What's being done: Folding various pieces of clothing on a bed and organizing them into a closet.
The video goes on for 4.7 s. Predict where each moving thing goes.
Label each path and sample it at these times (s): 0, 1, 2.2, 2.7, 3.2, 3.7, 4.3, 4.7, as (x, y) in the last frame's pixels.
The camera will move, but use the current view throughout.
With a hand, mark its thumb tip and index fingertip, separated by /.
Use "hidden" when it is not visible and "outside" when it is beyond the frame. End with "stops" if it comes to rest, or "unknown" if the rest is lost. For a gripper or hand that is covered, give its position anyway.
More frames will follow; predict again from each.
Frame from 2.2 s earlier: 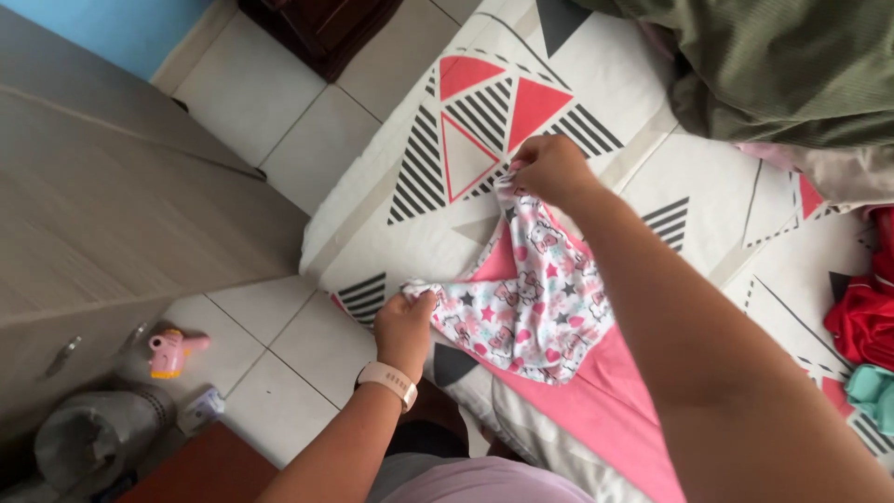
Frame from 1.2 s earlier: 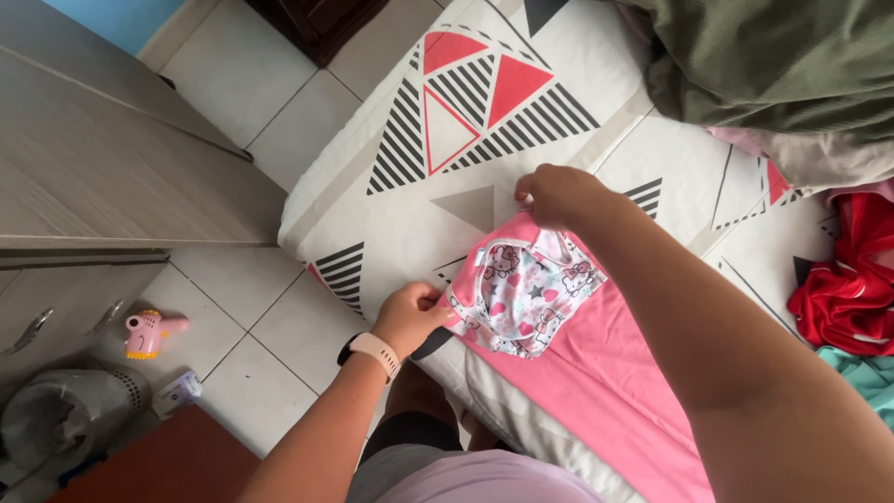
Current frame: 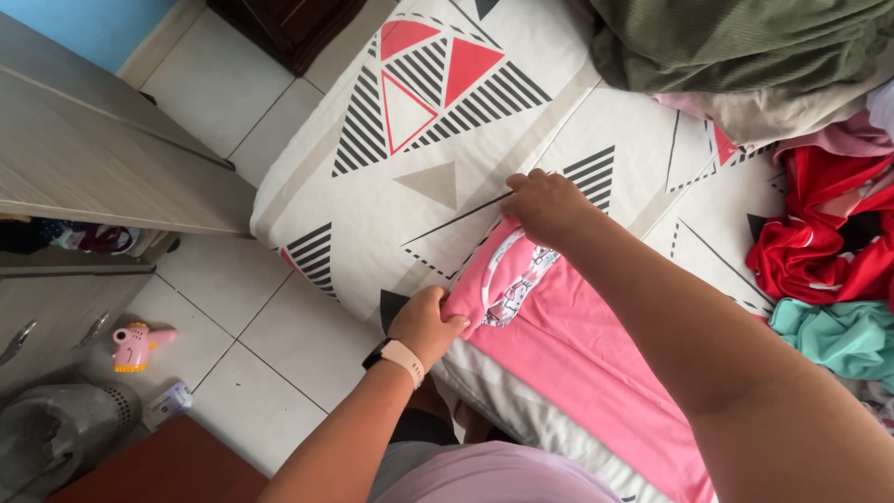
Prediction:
pink garment: (580, 349) (603, 380) (652, 420) (696, 431) (693, 422) (729, 430) (746, 441) (764, 456)
left hand: (465, 320)/(447, 300) (499, 347)/(482, 319) (547, 406)/(534, 368) (600, 485)/(610, 452) (622, 375)/(612, 344) (668, 396)/(671, 380) (692, 414)/(671, 392) (710, 404)/(689, 408)
right hand: (522, 220)/(508, 209) (567, 261)/(540, 231) (628, 316)/(615, 299) (651, 344)/(676, 328) (665, 365)/(679, 358) (694, 405)/(712, 387) (720, 436)/(728, 425) (728, 453)/(761, 440)

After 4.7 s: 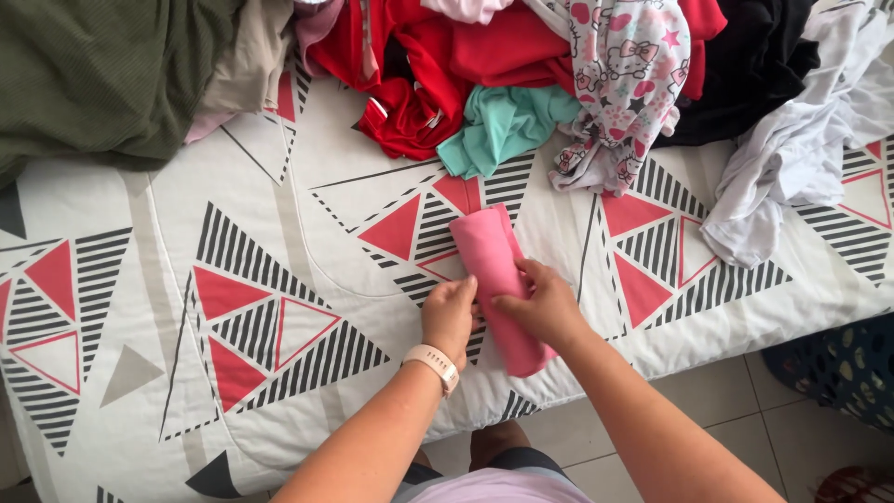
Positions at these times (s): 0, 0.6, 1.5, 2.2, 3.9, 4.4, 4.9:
pink garment: (501, 289) (463, 319) outside hidden hidden hidden hidden
left hand: (466, 278)/(472, 287) (435, 295)/(443, 280) outside unknown
right hand: (498, 303)/(521, 261) (469, 316)/(451, 298) outside unknown

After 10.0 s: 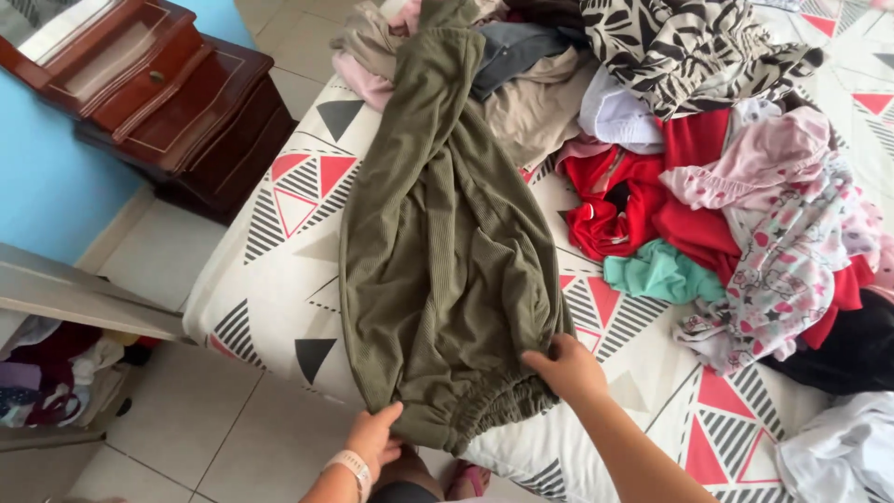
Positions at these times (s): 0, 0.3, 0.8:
olive green pants: (444, 258) (444, 253) (453, 230)
left hand: (397, 402)/(392, 404) (416, 413)/(415, 411) (505, 371)/(507, 364)
right hand: (528, 351)/(550, 342) (537, 325)/(543, 326) (524, 415)/(530, 371)

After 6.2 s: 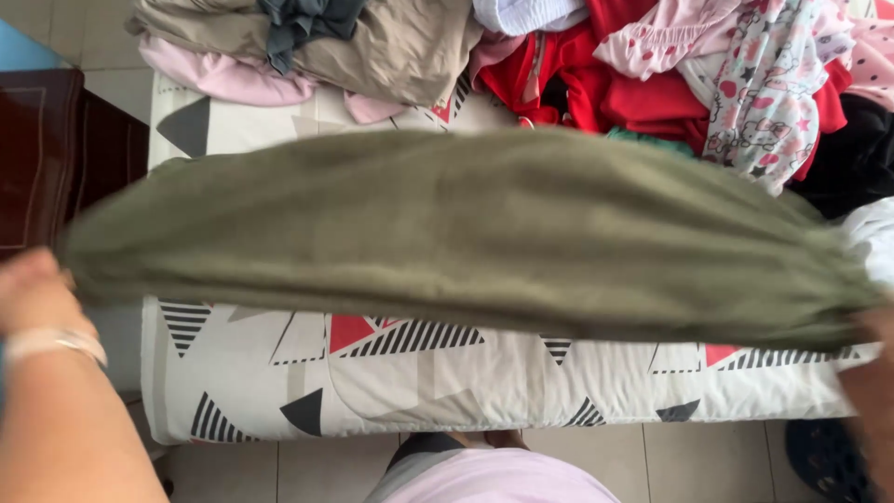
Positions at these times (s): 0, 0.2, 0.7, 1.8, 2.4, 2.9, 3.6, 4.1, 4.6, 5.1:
olive green pants: (468, 235) (467, 266) (473, 280) (493, 311) (474, 307) (447, 281) (430, 299) (453, 290) (483, 282) (483, 278)
left hand: (68, 268)/(53, 270) (168, 338)/(167, 348) (317, 319)/(321, 318) (394, 209)/(387, 189) (477, 361)/(462, 307) (650, 421)/(651, 352) (640, 366)/(616, 342) (686, 380)/(644, 353) (689, 362)/(667, 335) (632, 363)/(592, 358)
right hand: (786, 369)/(803, 338) (738, 397)/(755, 374) (751, 334)/(749, 337) (829, 286)/(855, 272) (779, 357)/(759, 362) (730, 359)/(721, 353) (707, 320)/(689, 274) (682, 288)/(643, 257) (712, 282)/(692, 282) (664, 296)/(648, 288)

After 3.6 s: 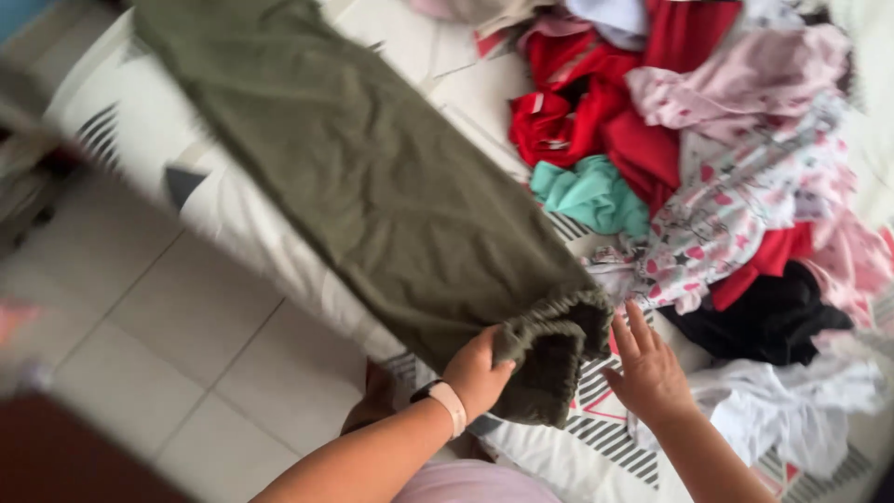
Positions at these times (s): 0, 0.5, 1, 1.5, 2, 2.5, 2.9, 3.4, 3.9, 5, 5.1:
olive green pants: (384, 196) (408, 202) (439, 219) (439, 210) (443, 202) (415, 187) (409, 189) (412, 193) (418, 193) (403, 182) (398, 182)
left hand: (512, 358)/(507, 326) (548, 409)/(523, 348) (567, 404)/(559, 355) (511, 360)/(482, 338) (539, 382)/(513, 335) (453, 284)/(448, 290) (460, 295)/(428, 263) (449, 340)/(429, 291) (429, 356)/(412, 326) (420, 330)/(375, 300) (430, 340)/(391, 293)
right hand: (605, 367)/(612, 305) (598, 317)/(582, 267) (633, 336)/(614, 323) (571, 299)/(560, 276) (553, 316)/(516, 310) (507, 236)/(501, 219) (510, 291)/(458, 256) (555, 248)/(508, 214) (595, 231)/(568, 212) (492, 278)/(438, 235) (493, 272)/(439, 232)

